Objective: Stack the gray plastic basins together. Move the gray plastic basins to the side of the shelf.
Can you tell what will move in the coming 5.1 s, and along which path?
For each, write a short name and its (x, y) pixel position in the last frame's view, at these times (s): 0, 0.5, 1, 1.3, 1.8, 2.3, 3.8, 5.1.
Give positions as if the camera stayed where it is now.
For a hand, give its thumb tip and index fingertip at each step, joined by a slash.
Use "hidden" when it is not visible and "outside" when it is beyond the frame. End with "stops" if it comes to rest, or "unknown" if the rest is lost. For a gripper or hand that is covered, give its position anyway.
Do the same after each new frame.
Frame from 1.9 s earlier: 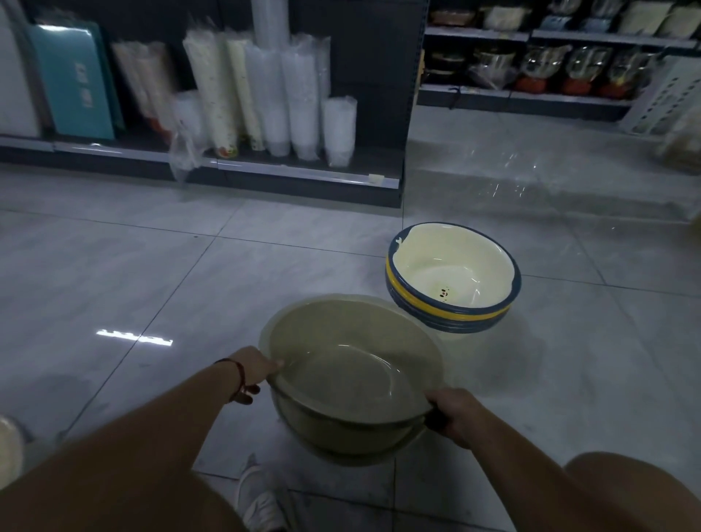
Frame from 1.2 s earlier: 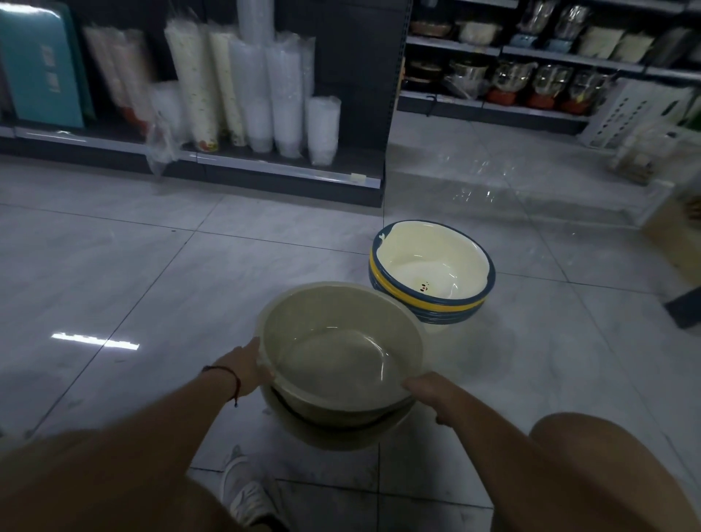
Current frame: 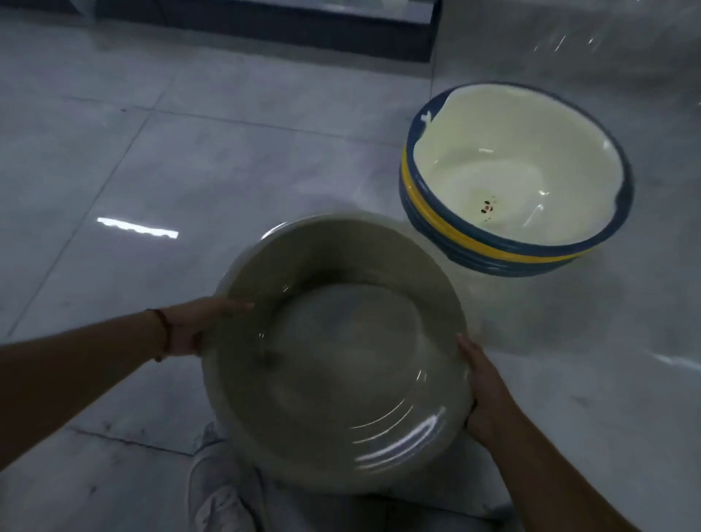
gray plastic basin: (340, 351) (54, 11) hidden hidden hidden hidden hidden hidden
left hand: (262, 311)/(251, 313) outside unknown
right hand: (448, 336)/(431, 342) outside unknown

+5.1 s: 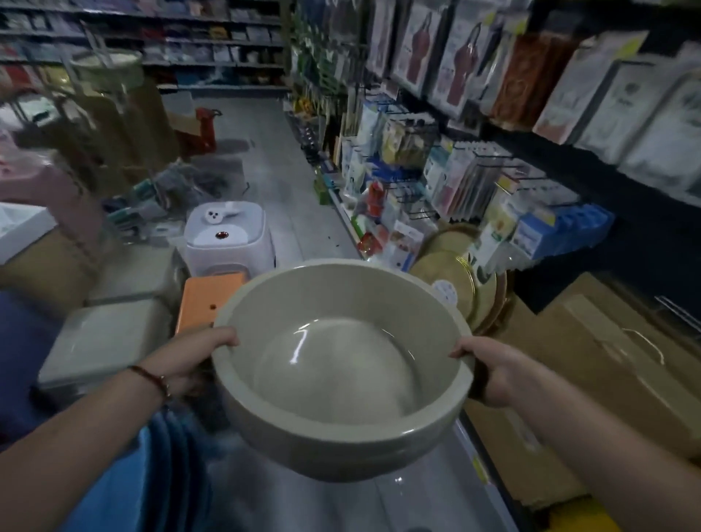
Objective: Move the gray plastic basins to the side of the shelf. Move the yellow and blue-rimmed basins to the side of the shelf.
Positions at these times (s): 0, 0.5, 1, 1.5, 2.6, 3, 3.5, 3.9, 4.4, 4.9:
gray plastic basin: (343, 364) (346, 221) (311, 166) (297, 135) (199, 207) (203, 243) (195, 221) hidden hidden hidden
left hand: (242, 341)/(250, 337) (285, 218)/(288, 218) (263, 168)/(267, 165) (261, 137)/(260, 141) (206, 224)/(204, 226) (220, 253)/(217, 257) (194, 224)/(193, 239) (142, 112)/(126, 121) (231, 21)/(241, 4) (324, 31)/(348, 20)
right hand: (448, 363)/(448, 362) (400, 220)/(396, 218) (351, 163)/(348, 162) (326, 134)/(322, 130) (203, 191)/(201, 196) (204, 226)/(199, 231) (186, 211)/(180, 215) (121, 115)/(103, 120) (177, 13)/(158, 13) (273, 23)/(258, 18)

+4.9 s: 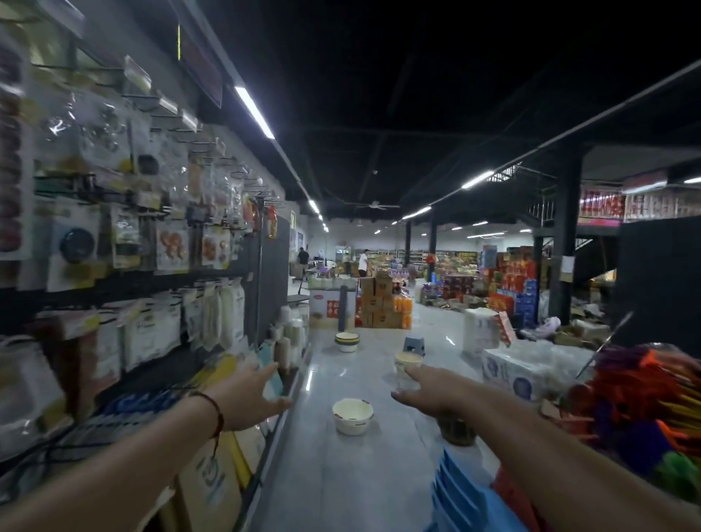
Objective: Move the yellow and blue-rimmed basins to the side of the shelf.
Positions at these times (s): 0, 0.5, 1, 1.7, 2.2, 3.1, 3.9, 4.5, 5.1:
left hand: (295, 397)/(276, 358) (298, 375)/(290, 347) (303, 348)/(296, 334) (315, 319)/(313, 312) (315, 309)/(312, 304) (318, 309)/(317, 306) (321, 304)/(320, 302) (332, 301)/(332, 299) (331, 301)/(328, 300)
right hand: (388, 388)/(406, 365) (356, 369)/(374, 357) (345, 349)/(353, 341) (339, 321)/(347, 319) (334, 309)/(340, 307) (328, 315)/(334, 316) (336, 307)/(341, 306) (346, 308)/(351, 308) (347, 302)/(350, 302)

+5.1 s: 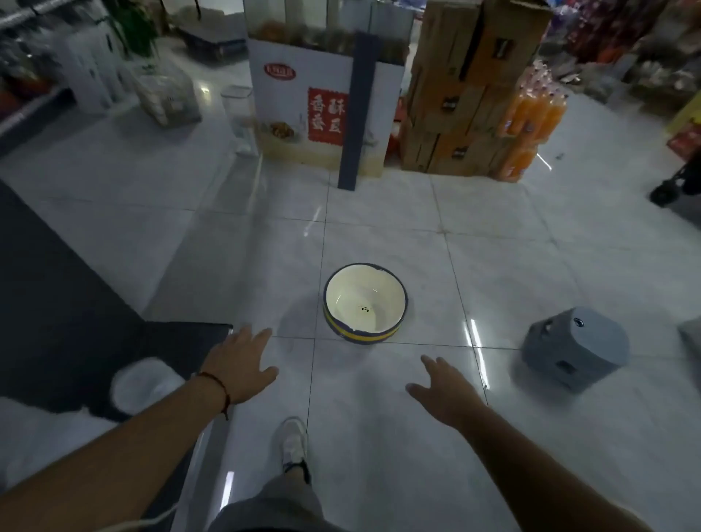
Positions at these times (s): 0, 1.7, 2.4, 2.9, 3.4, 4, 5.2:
stack of yellow and blue-rimmed basins: (365, 302) (367, 310) (475, 221) (510, 395) outside outside hidden
left hand: (279, 367)/(266, 325) (342, 260)/(346, 272) (455, 146)/(459, 162) (558, 268)/(555, 299) outside unknown
right hand: (407, 382)/(425, 352) (415, 298)/(404, 303) (523, 219)/(516, 229) (511, 440)/(478, 471) outside unknown

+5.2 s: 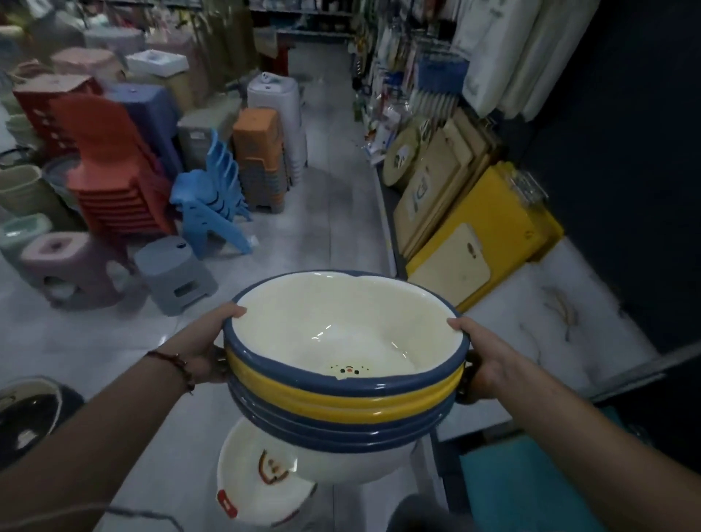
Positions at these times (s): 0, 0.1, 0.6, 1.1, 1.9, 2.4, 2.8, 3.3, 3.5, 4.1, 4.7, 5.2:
stack of yellow and blue-rimmed basins: (346, 360) (362, 316) (387, 184) (338, 116) (328, 60) (325, 46) (331, 43) (306, 35) (296, 41) (263, 76) (262, 116) (260, 95)
left hand: (253, 314)/(246, 326) (279, 269)/(269, 285) (329, 157)/(316, 187) (296, 104)/(294, 126) (296, 50)/(290, 69) (298, 32)/(299, 42) (307, 30)/(305, 41) (282, 34)/(284, 46) (276, 41)/(275, 52) (259, 79)/(255, 86) (267, 120)/(264, 127) (255, 97)/(246, 101)
right hand: (436, 322)/(438, 351) (445, 284)/(446, 313) (437, 149)/(441, 177) (373, 93)/(374, 100) (351, 43)/(352, 53) (345, 32)/(349, 50) (350, 34)/(351, 44) (318, 24)/(319, 30) (305, 28)/(309, 42) (272, 71)/(270, 74) (271, 108)/(268, 111) (256, 87)/(251, 88)

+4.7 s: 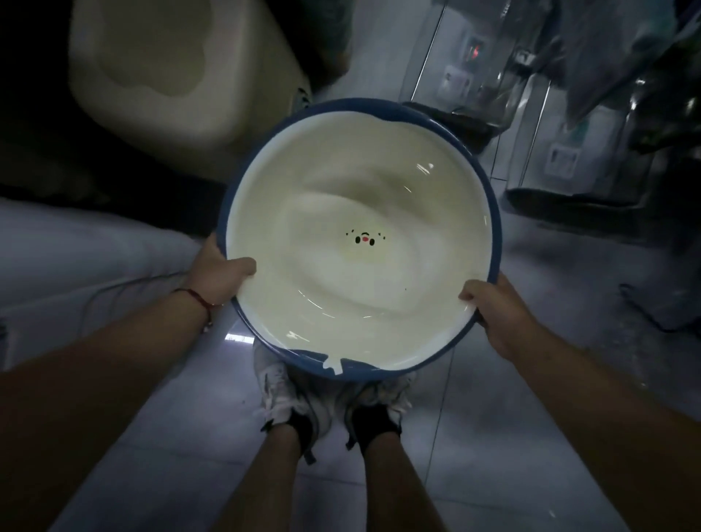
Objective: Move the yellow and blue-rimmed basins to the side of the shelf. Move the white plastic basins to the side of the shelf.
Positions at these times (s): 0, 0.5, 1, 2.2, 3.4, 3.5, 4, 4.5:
stack of yellow and blue-rimmed basins: (359, 238) (348, 250) (348, 250) hidden hidden hidden hidden hidden
left hand: (261, 268)/(245, 245) (187, 201)/(124, 105) unknown
right hand: (462, 297)/(461, 278) (474, 214)/(521, 160) unknown

